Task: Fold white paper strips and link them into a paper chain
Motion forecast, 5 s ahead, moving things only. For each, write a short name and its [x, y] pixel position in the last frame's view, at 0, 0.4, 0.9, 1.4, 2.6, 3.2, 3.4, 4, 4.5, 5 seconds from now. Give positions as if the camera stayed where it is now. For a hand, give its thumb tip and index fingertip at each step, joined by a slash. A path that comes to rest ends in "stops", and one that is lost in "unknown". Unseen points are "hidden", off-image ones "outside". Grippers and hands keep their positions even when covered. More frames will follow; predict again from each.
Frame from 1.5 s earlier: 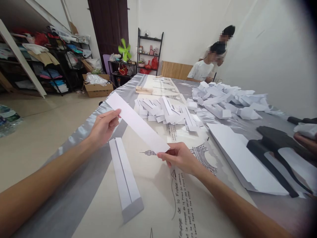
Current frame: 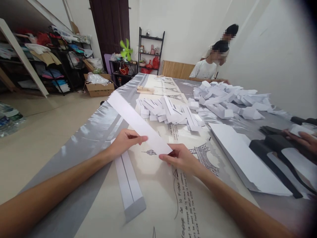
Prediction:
white paper strip: [140, 125] [144, 128] [156, 159] [167, 147] [163, 152] [167, 150] [167, 148] [179, 138] [175, 155] [166, 159]
left hand: [147, 139]/[139, 146] [138, 127]/[133, 135] [151, 147]/[144, 152] [159, 159]/[156, 163] [158, 149]/[156, 154] [158, 154]/[157, 160] [158, 155]/[156, 160] [156, 157]/[154, 162] [152, 143]/[152, 151] [149, 138]/[143, 150]
right hand: [160, 156]/[162, 159] [161, 156]/[164, 160] [160, 154]/[164, 163] [171, 138]/[179, 151] [168, 139]/[178, 154] [171, 137]/[181, 153] [173, 136]/[183, 152] [185, 129]/[189, 142] [174, 137]/[176, 148] [163, 148]/[160, 142]

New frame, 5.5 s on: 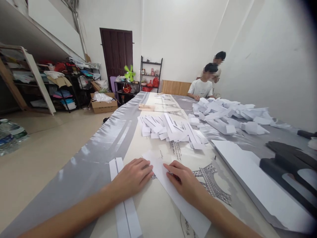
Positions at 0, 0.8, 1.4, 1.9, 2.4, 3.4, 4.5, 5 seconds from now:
left hand: [152, 173]/[154, 173] [150, 175]/[154, 174] [146, 173]/[152, 171] [145, 167]/[150, 164] [147, 171]/[151, 165] [151, 179]/[153, 165] [154, 178]/[156, 164] [155, 179]/[157, 167]
right hand: [169, 173]/[161, 172] [163, 183]/[153, 168] [165, 189]/[154, 169] [163, 188]/[152, 171] [162, 190]/[151, 172] [162, 192]/[152, 172] [164, 187]/[154, 175] [167, 194]/[158, 181]

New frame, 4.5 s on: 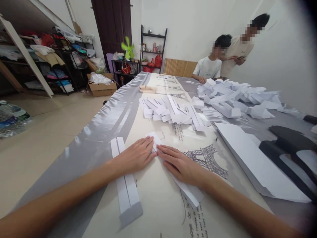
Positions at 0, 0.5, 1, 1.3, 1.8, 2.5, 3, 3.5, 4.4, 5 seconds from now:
white paper strip: [173, 169] [174, 168] [173, 165] [173, 165] [174, 167] [173, 165] [173, 166] [175, 168] [176, 165] [184, 150]
left hand: [156, 155]/[157, 143] [156, 156]/[159, 146] [158, 156]/[158, 146] [159, 156]/[159, 146] [158, 156]/[159, 145] [157, 155]/[159, 146] [155, 153]/[158, 142] [155, 152]/[159, 142] [154, 151]/[156, 139] [150, 142]/[150, 145]
right hand: [165, 163]/[155, 152] [168, 168]/[160, 158] [188, 201]/[175, 178] [190, 207]/[177, 177] [194, 205]/[180, 182] [178, 174]/[179, 181] [171, 160]/[160, 157] [202, 208]/[182, 188] [204, 201]/[188, 184] [229, 152]/[212, 144]

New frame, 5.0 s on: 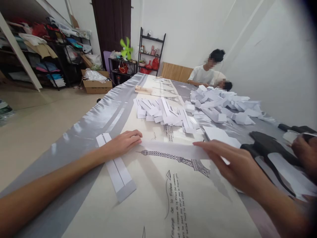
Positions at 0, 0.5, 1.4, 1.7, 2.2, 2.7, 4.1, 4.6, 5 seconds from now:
white paper strip: [171, 149] [159, 139] [168, 135] [166, 139] [166, 137] [163, 139] [162, 148] [161, 149] [156, 153]
left hand: [140, 141]/[141, 144] [139, 141]/[141, 144] [152, 158]/[142, 159] [153, 159]/[137, 160] [154, 153]/[144, 160] [153, 153]/[142, 159] [154, 157]/[142, 163] [153, 159]/[144, 165] [153, 156]/[146, 162]
right hand: [209, 151]/[195, 144] [185, 120]/[182, 117] [165, 139]/[165, 144] [167, 137]/[167, 143] [158, 144]/[155, 142] [163, 139]/[162, 141] [182, 127]/[183, 129] [184, 126]/[184, 128] [175, 129]/[173, 130]

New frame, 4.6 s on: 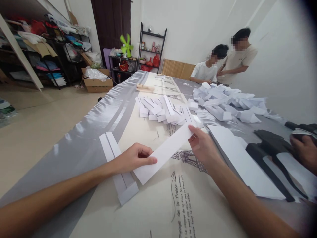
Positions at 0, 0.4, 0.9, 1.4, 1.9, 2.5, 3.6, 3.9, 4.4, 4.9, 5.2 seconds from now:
white paper strip: [166, 150] [161, 154] [159, 150] [169, 143] [174, 156] [168, 169] [165, 169] [163, 165] [163, 168] stops
left hand: [158, 161]/[149, 167] [158, 157]/[151, 164] [157, 153]/[154, 160] [160, 166]/[152, 175] [154, 151]/[149, 163] [151, 159]/[157, 157] [148, 156]/[152, 155] [148, 155]/[151, 155] [147, 154]/[148, 154] [145, 151]/[149, 149] [146, 153]/[152, 145]
right hand: [190, 126]/[189, 127] [181, 129]/[178, 130] [160, 148]/[159, 154] [176, 132]/[171, 134] [172, 144]/[170, 148] [165, 153]/[162, 147] [158, 154]/[149, 147] [158, 158]/[148, 144] [157, 158]/[148, 144] [156, 158]/[146, 145] [156, 158]/[145, 145]

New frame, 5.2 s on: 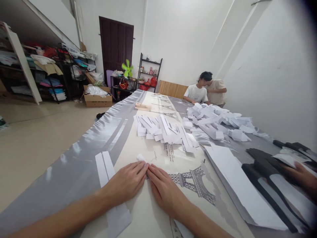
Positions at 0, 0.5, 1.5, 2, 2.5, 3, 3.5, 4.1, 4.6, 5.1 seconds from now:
white paper strip: [161, 195] [161, 194] [163, 190] [164, 193] [167, 197] [164, 193] [160, 185] [170, 180] [167, 179] [167, 178]
left hand: [145, 175]/[151, 167] [145, 175]/[150, 168] [146, 177]/[151, 166] [146, 177]/[151, 165] [145, 177]/[151, 165] [144, 178]/[150, 163] [143, 178]/[149, 161] [143, 170]/[146, 176] [147, 175]/[141, 182] [144, 175]/[138, 181]
right hand: [154, 181]/[144, 167] [154, 181]/[144, 167] [162, 204]/[153, 181] [178, 236]/[169, 207] unknown

